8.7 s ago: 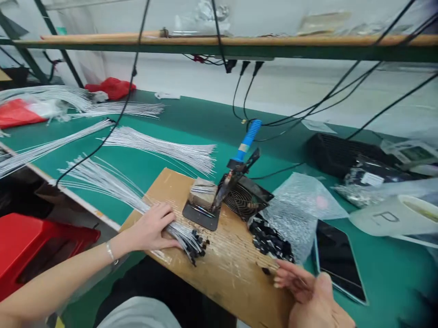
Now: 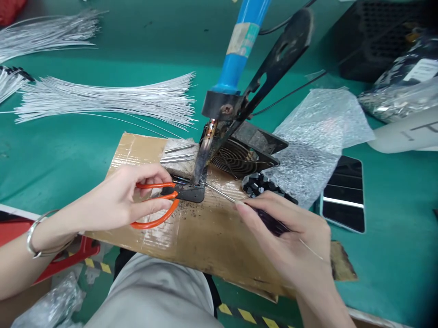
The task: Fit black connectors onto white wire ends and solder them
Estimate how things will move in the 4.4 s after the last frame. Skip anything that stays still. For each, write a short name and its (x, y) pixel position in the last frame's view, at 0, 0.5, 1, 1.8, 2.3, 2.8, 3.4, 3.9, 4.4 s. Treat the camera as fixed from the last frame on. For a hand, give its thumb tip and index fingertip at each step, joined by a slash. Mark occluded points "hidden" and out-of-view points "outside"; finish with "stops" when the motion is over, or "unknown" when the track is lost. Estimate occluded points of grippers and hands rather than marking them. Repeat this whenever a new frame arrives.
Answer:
small orange-handled scissors: hidden hidden hidden (160, 188) (155, 202) (135, 188) (124, 179) stops
screwdriver with red and blue handle: (253, 212) (249, 197) (250, 200) (309, 214) (309, 230) (295, 240) (289, 240) (206, 258) (227, 216)
metal soldering tip: hidden hidden hidden hidden hidden hidden (169, 161) (171, 236) (208, 211)
right hand: (237, 203)/(238, 214) (234, 195)/(266, 217) (230, 194)/(256, 209) (296, 205)/(302, 218) (299, 228)/(297, 238) (285, 233)/(283, 244) (278, 233)/(280, 241) (194, 255)/(189, 250) (202, 214)/(203, 222)

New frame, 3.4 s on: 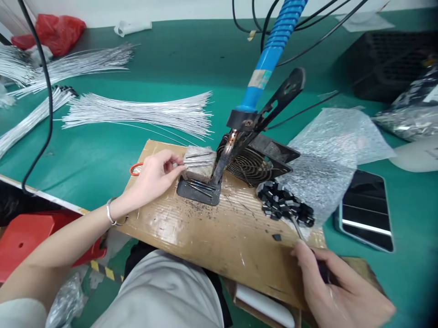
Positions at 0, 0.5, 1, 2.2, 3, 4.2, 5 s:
screwdriver with red and blue handle: (308, 251) (225, 252) (245, 216) (227, 207) (266, 214) (265, 201) (266, 202)
metal soldering tip: (190, 164) (193, 228) (226, 211) (210, 198) (212, 196) stops
left hand: (184, 166)/(181, 167) (179, 218)/(183, 224) (204, 224)/(204, 229) (207, 220)/(203, 216) (215, 201)/(209, 203) (216, 191)/(211, 193) (218, 190)/(211, 194)
right hand: (296, 242)/(298, 252) (213, 249)/(209, 243) (221, 212)/(220, 222) (207, 202)/(205, 207) (255, 209)/(257, 208) (255, 195)/(265, 204) (256, 199)/(259, 197)

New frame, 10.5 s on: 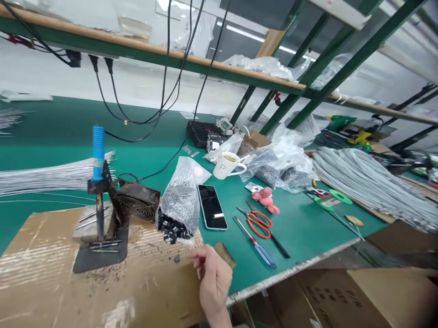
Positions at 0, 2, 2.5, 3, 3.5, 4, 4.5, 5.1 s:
pair of white wires: (41, 198) (68, 202) outside outside outside outside outside outside

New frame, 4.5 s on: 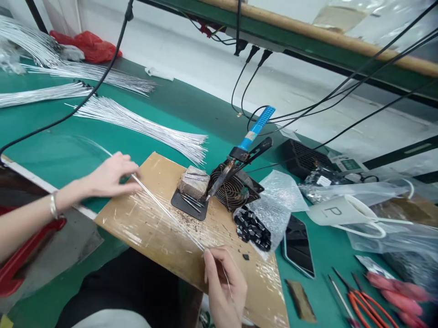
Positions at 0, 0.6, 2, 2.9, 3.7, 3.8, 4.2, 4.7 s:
pair of white wires: (137, 179) (133, 181) (146, 184) (143, 182) (145, 195) stops
left hand: (142, 185)/(136, 182) (184, 239)/(193, 242) (185, 226)/(186, 230) (190, 226)/(196, 233) (184, 222)/(181, 225) stops
right hand: (208, 251)/(203, 265) (192, 244)/(187, 254) (236, 242)/(234, 230) (228, 247)/(181, 251) (312, 225)/(300, 225) (296, 201)/(296, 207) (296, 193)/(295, 196) (315, 193)/(302, 202)

